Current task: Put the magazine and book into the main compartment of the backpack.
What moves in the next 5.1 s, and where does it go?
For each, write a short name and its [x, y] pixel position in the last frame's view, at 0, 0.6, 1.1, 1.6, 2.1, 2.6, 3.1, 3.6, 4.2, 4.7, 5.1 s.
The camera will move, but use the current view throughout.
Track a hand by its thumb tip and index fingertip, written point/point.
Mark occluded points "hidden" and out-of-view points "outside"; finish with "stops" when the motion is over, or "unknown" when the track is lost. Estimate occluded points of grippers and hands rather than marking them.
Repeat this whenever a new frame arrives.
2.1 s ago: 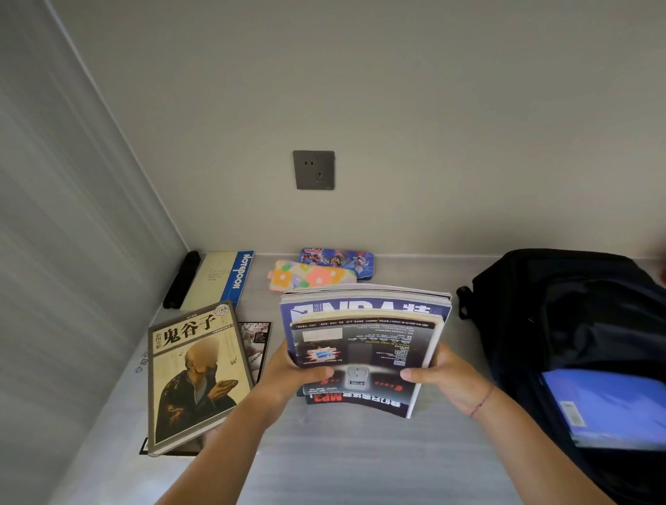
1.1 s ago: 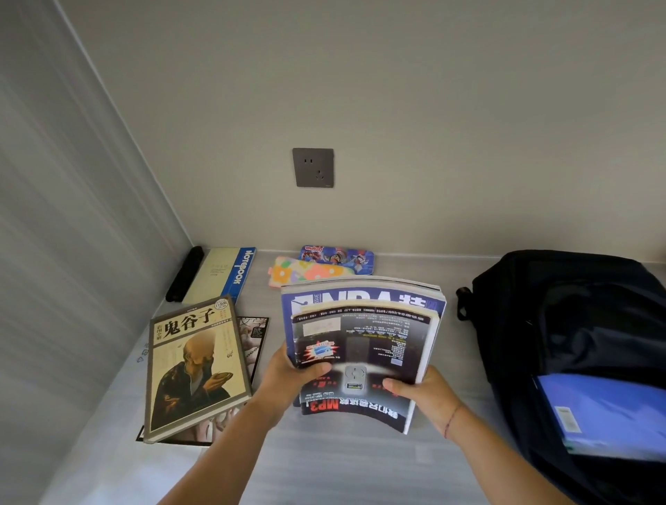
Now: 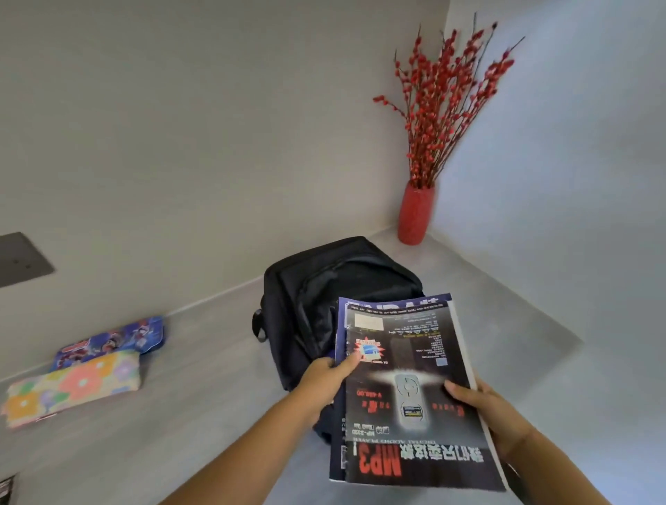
stack of magazines with MP3 ad cover: [408, 390] [454, 382] [420, 378] [390, 347] [374, 334] [375, 325] [372, 321] stops
black Nike backpack: [333, 318] [348, 330] [350, 314] [353, 342] [350, 341] [344, 345] [346, 342] [357, 303] stops
left hand: [362, 353]/[360, 375] [345, 318]/[333, 286] [356, 288]/[352, 279] [320, 272]/[317, 241] [321, 247]/[324, 242] [314, 241]/[319, 237] [307, 284]/[310, 279] [117, 496]/[102, 495] outside outside outside
right hand: [443, 395]/[432, 379] [482, 379]/[463, 367] [444, 364]/[426, 358] [409, 323]/[398, 323] [396, 347]/[400, 341] [402, 328]/[402, 325] [393, 336]/[397, 313] [203, 429]/[205, 405] outside outside outside

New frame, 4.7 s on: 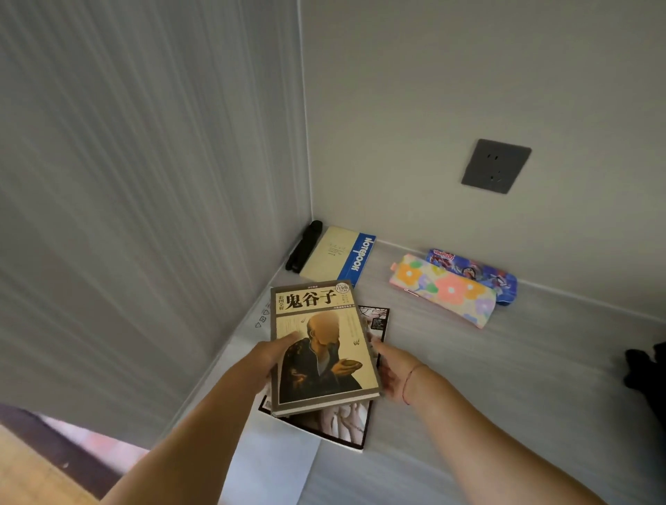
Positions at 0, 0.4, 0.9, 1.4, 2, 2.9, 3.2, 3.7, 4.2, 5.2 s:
beige Chinese book with a thin magazine: [322, 346] [339, 336] [404, 348] [410, 355] [647, 463] outside outside outside outside outside
black Nike backpack: [652, 390] [652, 390] [652, 390] [652, 390] [652, 390] [612, 411] [641, 416] outside outside outside
left hand: [302, 335]/[295, 349] [323, 353]/[316, 339] [388, 374]/[388, 333] [405, 374]/[400, 339] outside/[660, 456] outside outside outside outside outside
right hand: [365, 338]/[360, 357] [380, 357]/[383, 348] [450, 383]/[439, 343] [443, 395]/[443, 361] outside outside outside outside outside outside

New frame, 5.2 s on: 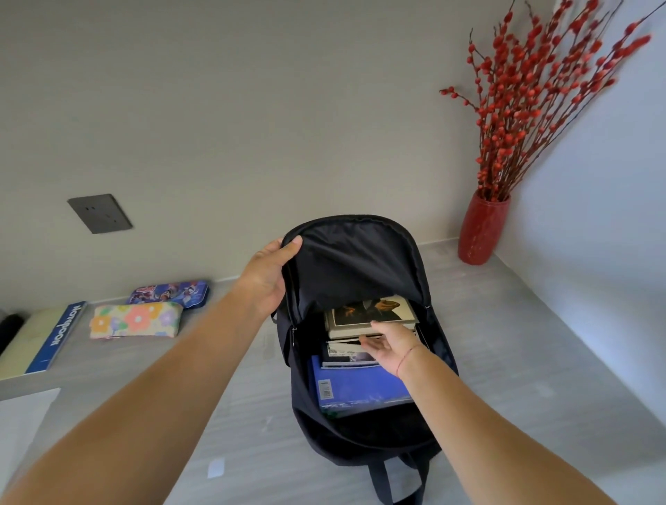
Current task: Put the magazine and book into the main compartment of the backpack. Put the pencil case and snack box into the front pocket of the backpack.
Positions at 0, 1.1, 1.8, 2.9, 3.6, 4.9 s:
floral pencil case: [136, 320] [136, 320] [136, 320] [153, 350] [393, 339] [364, 303]
black Nike backpack: [364, 338] [377, 349] [341, 310] [341, 310] [360, 338] [370, 346]
left hand: [302, 238]/[307, 236] [360, 444]/[368, 430] [115, 397]/[120, 391] [145, 336]/[159, 333] [331, 289]/[344, 294] [340, 266]/[340, 265]
right hand: [366, 326]/[367, 325] [448, 422]/[407, 404] [153, 340]/[170, 315] [133, 346]/[154, 327] [373, 327]/[372, 314] [348, 330]/[378, 292]

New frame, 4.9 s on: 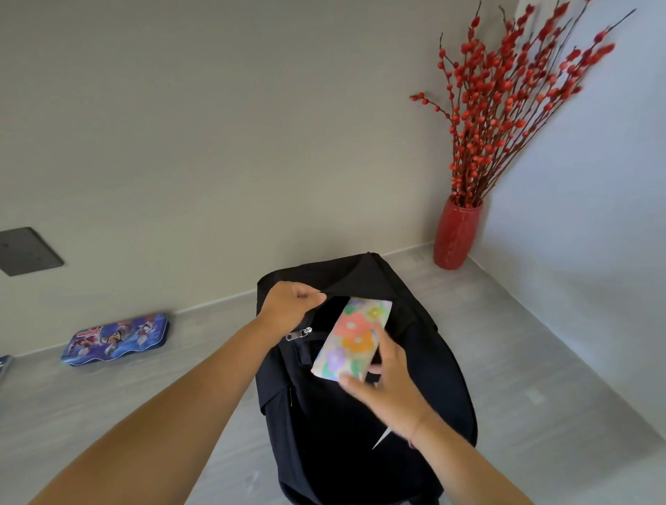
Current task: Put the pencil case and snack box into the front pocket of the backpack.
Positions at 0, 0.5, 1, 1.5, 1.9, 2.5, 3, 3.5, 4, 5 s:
floral pencil case: [354, 335] [330, 317] [322, 316] [336, 322] [339, 319] [335, 308] hidden hidden hidden hidden
blue cartoon tin box: [115, 339] [115, 339] [115, 339] [115, 339] [115, 339] [115, 339] [115, 339] [115, 339] [115, 349] [374, 362]
black Nike backpack: [362, 380] [355, 377] [355, 370] [358, 370] [363, 370] [354, 371] [309, 314] [309, 314] [309, 314] [354, 380]
left hand: [322, 293]/[322, 292] [319, 294]/[318, 292] [307, 293]/[309, 297] [297, 311]/[292, 311] [300, 316]/[301, 316] [318, 303]/[318, 303] [266, 333]/[269, 327] [61, 374]/[48, 373] [70, 358]/[78, 357] [312, 334]/[302, 330]
right hand: [341, 372]/[368, 321] [343, 321]/[338, 297] [344, 353]/[339, 322] [352, 322]/[357, 330] [351, 320]/[337, 326] [404, 278]/[360, 292] [341, 300]/[351, 277] [148, 325]/[157, 331] [149, 333]/[141, 333] [400, 330]/[386, 349]

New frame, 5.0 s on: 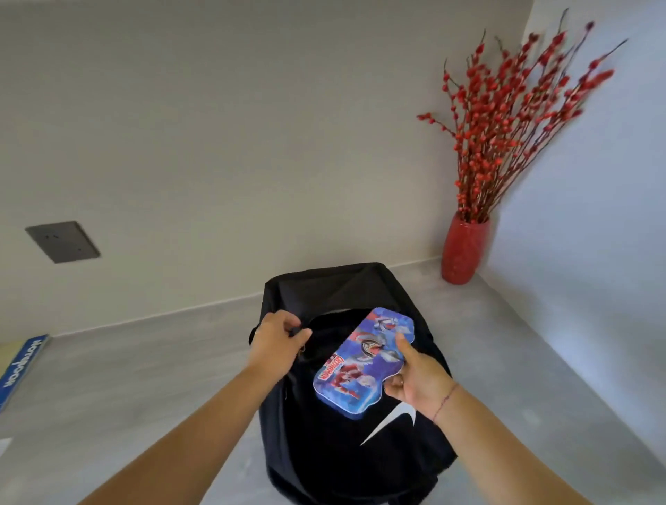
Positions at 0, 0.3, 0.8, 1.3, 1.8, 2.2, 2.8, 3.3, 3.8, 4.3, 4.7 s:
blue cartoon tin box: [364, 361] [350, 353] [346, 323] [342, 321] [341, 314] [363, 311] [355, 317] [355, 317] [355, 317] [355, 317] hidden
left hand: [308, 330]/[299, 326] [311, 312]/[308, 305] [302, 310]/[305, 305] [301, 309]/[303, 303] [297, 308]/[299, 306] [305, 317]/[308, 317] [314, 321]/[298, 331] [311, 351]/[308, 339] [312, 332]/[315, 326] [308, 332]/[313, 328] [299, 352]/[291, 343]
right hand: [391, 333]/[377, 350] [367, 324]/[357, 341] [374, 304]/[377, 317] [332, 331]/[332, 342] [329, 318]/[324, 330] [334, 325]/[334, 327] [389, 328]/[391, 308] [399, 328]/[392, 308] [404, 337]/[384, 319] [382, 338]/[384, 326] [333, 338]/[330, 317]

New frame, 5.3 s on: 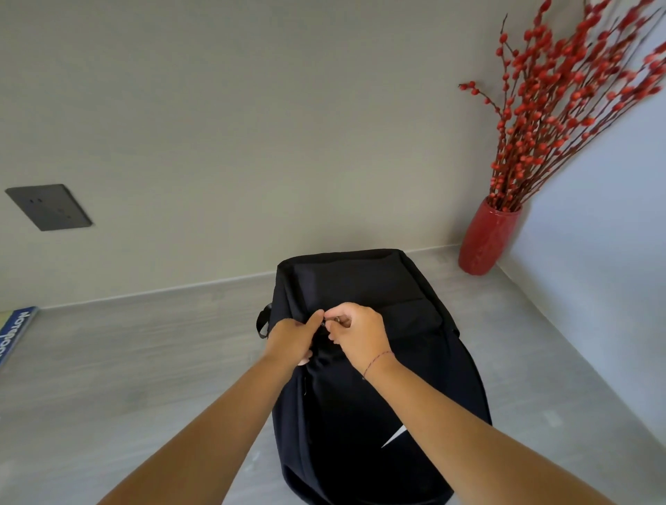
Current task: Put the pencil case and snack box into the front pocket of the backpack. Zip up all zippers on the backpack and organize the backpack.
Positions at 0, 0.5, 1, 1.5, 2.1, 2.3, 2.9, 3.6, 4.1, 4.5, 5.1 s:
black Nike backpack: [375, 373] [373, 372] [374, 373] [373, 377] [373, 376] [368, 379] [360, 384] [358, 393] [367, 390] [383, 388] [404, 386]
left hand: [320, 310]/[313, 338] [311, 312]/[313, 325] [305, 314]/[305, 325] [300, 354]/[297, 351] [325, 434]/[296, 390] [283, 417]/[295, 395] [290, 412]/[305, 398] [358, 465]/[374, 444] [297, 484]/[315, 478] outside/[444, 497] [463, 485]/[438, 496]
right hand: [330, 320]/[322, 316] [350, 309]/[349, 317] [444, 300]/[440, 312] [385, 348]/[396, 318] [327, 395]/[323, 380] [308, 401]/[316, 392] [293, 386]/[295, 407] [364, 490]/outside outside outside [513, 378]/[531, 387]

